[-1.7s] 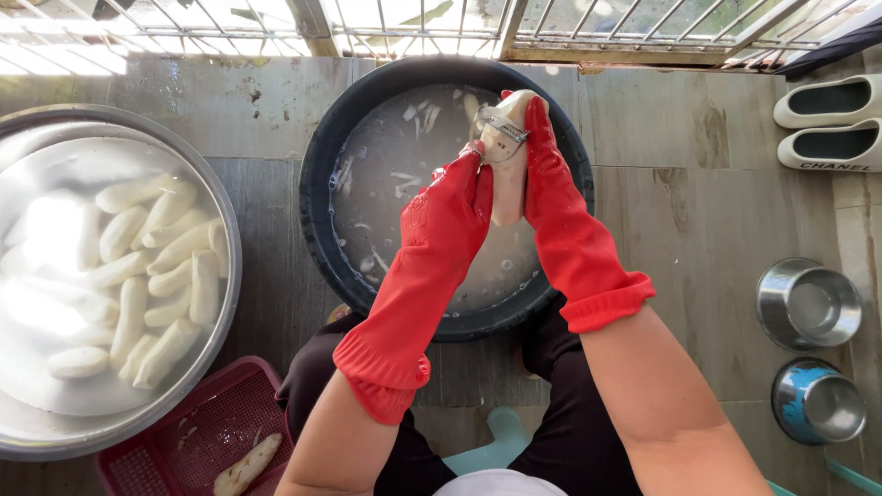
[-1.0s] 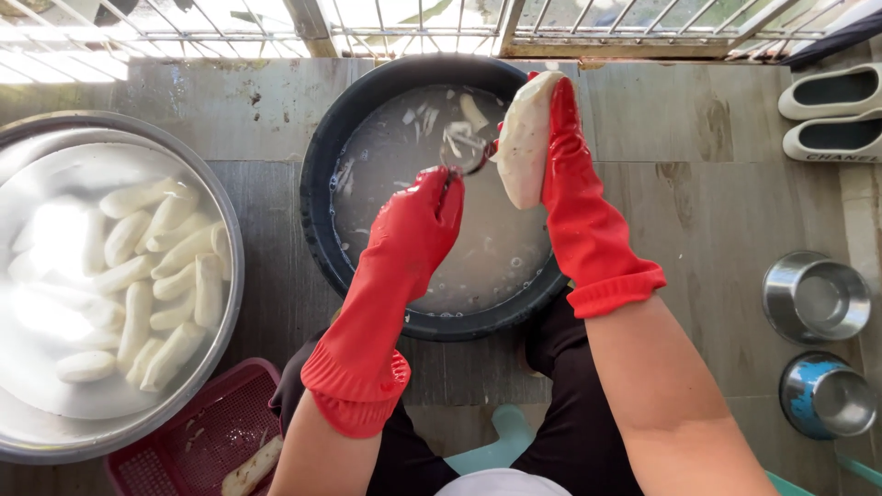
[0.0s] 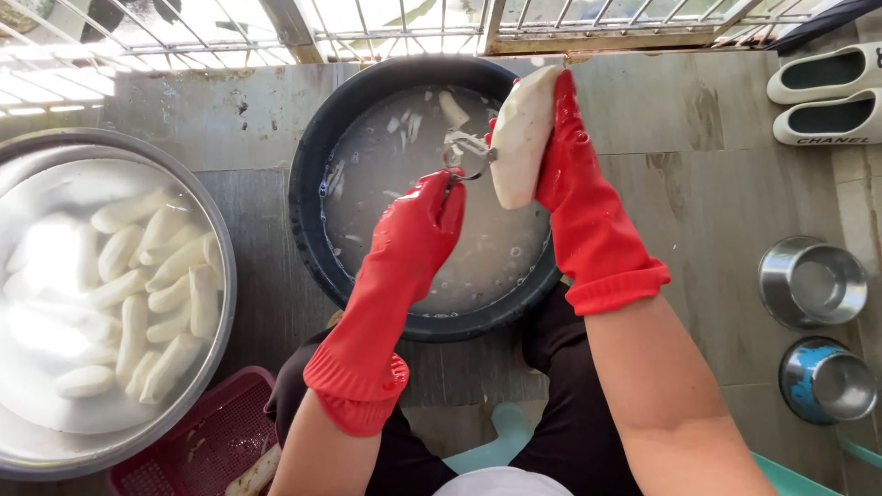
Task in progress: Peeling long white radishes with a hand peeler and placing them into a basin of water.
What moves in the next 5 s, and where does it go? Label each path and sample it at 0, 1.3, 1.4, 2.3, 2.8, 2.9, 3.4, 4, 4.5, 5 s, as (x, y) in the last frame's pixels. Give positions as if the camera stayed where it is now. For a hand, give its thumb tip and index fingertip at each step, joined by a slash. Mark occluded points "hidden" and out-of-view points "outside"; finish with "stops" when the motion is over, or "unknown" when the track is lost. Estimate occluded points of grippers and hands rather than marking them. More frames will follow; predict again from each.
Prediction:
peeled white radish: (522, 138) (495, 163) (493, 164) (504, 157) (487, 163) (488, 162) (488, 162) (494, 164) (499, 169) (499, 174)
metal hand peeler: (466, 157) (486, 147) (486, 148) (482, 163) (476, 150) (479, 152) (479, 176) (474, 154) (458, 146) (429, 168)
left hand: (449, 191)/(459, 191) (464, 166)/(476, 186) (462, 171)/(476, 187) (464, 193)/(465, 198) (462, 178)/(464, 179) (457, 164)/(465, 197) (474, 220)/(474, 212) (466, 190)/(465, 187) (449, 187)/(455, 197) (427, 200)/(428, 220)
right hand: (562, 89)/(531, 93) (498, 139)/(478, 130) (497, 139)/(476, 135) (536, 105)/(501, 111) (515, 110)/(463, 148) (519, 112)/(464, 151) (490, 111)/(465, 128) (504, 127)/(475, 124) (498, 122)/(471, 130) (523, 124)/(474, 135)

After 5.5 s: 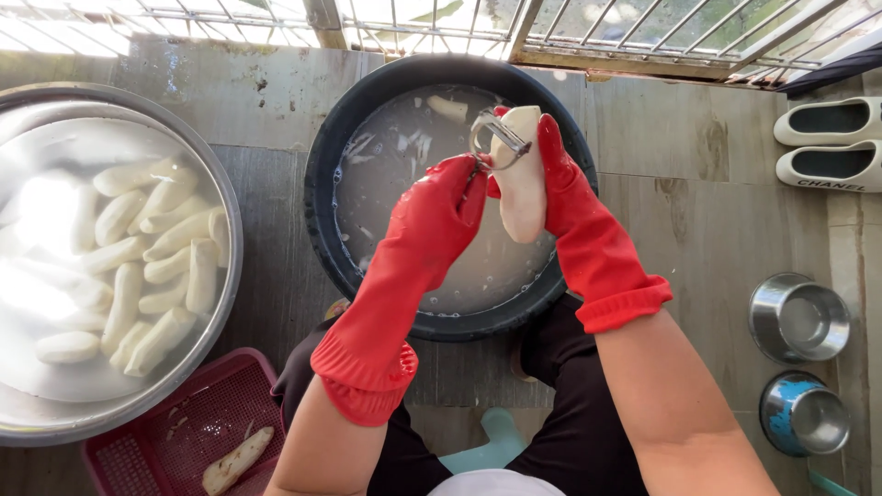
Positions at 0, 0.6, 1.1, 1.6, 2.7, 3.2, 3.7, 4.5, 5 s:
peeled white radish: (520, 174) (541, 161) (531, 169) (526, 172) (544, 179) (486, 240) (476, 252) stops
metal hand peeler: (496, 143) (468, 180) (508, 145) (488, 142) (468, 196) (390, 253) (415, 243) (405, 222) (458, 236)
left hand: (481, 180)/(479, 175) (458, 209)/(461, 222) (494, 190)/(498, 186) (480, 184)/(480, 187) (469, 218)/(460, 215) (414, 269)/(403, 267) (412, 264)/(408, 250) (389, 224)/(394, 229) (430, 222)/(436, 230)
right hand: (546, 136)/(502, 138) (570, 134)/(533, 123) (558, 135)/(518, 129) (530, 145)/(529, 137) (572, 138)/(523, 141) (478, 223)/(482, 224) (491, 223)/(475, 235) (488, 210)/(469, 239) (485, 214)/(468, 238)

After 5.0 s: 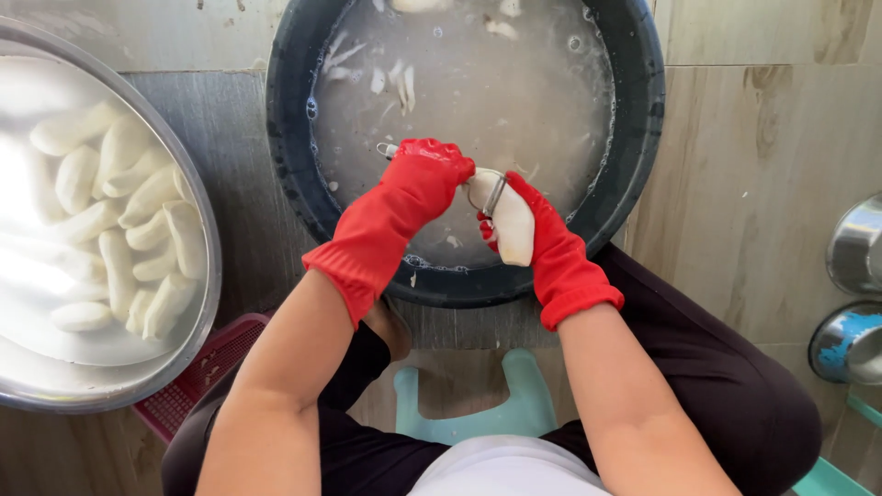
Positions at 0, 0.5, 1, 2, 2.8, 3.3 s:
peeled white radish: (507, 215) (517, 208) (523, 176) (527, 149) (593, 124) (620, 64)
metal hand peeler: (478, 190) (398, 178) (516, 157) (490, 214) (563, 109) (508, 150)
left hand: (442, 172)/(449, 184) (398, 204)/(391, 193) (498, 199)/(489, 163) (459, 261)/(455, 224) (536, 203)/(519, 113) (491, 224)/(505, 174)
right hand: (513, 163)/(492, 195) (553, 171)/(502, 182) (535, 136)/(509, 147) (569, 124)/(516, 125) (672, 73)/(561, 44) (645, 39)/(578, 39)

